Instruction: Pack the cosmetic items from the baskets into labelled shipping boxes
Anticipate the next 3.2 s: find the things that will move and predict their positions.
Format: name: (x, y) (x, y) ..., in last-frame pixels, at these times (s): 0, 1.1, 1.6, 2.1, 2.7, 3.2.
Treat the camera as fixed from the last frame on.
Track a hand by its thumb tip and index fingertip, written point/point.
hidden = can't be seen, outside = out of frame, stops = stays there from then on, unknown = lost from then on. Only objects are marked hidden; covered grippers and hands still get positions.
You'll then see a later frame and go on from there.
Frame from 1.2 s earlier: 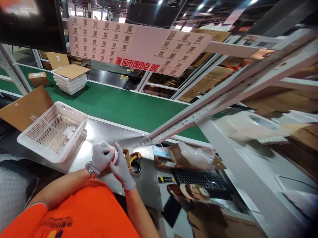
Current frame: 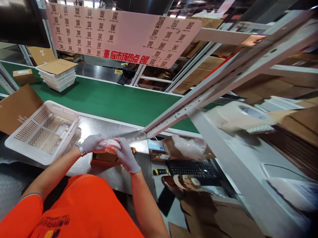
plastic-wrapped pink and white cosmetic item: (108, 145) (113, 154) (114, 156) hidden hidden hidden
left hand: (102, 147)/(104, 144) (110, 154)/(108, 150) unknown
right hand: (114, 147)/(113, 140) (106, 166)/(110, 161) (108, 168)/(109, 163) (106, 170)/(109, 163) (110, 154)/(109, 153) (111, 152)/(109, 152)

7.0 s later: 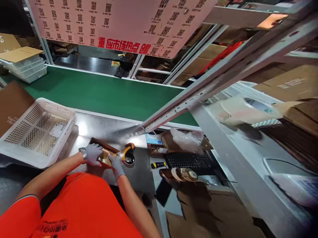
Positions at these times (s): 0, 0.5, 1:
left hand: (101, 165)/(101, 156) (92, 156)/(92, 152) (97, 155)/(91, 143)

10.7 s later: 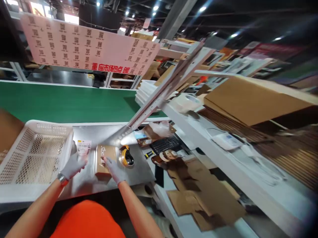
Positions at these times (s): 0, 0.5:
small brown cardboard shipping box: (105, 161) (111, 166)
white shipping label: (83, 150) (109, 172)
left hand: (86, 161)/(85, 160) (114, 181)/(111, 180)
right hand: (103, 158)/(99, 158) (119, 183)/(114, 184)

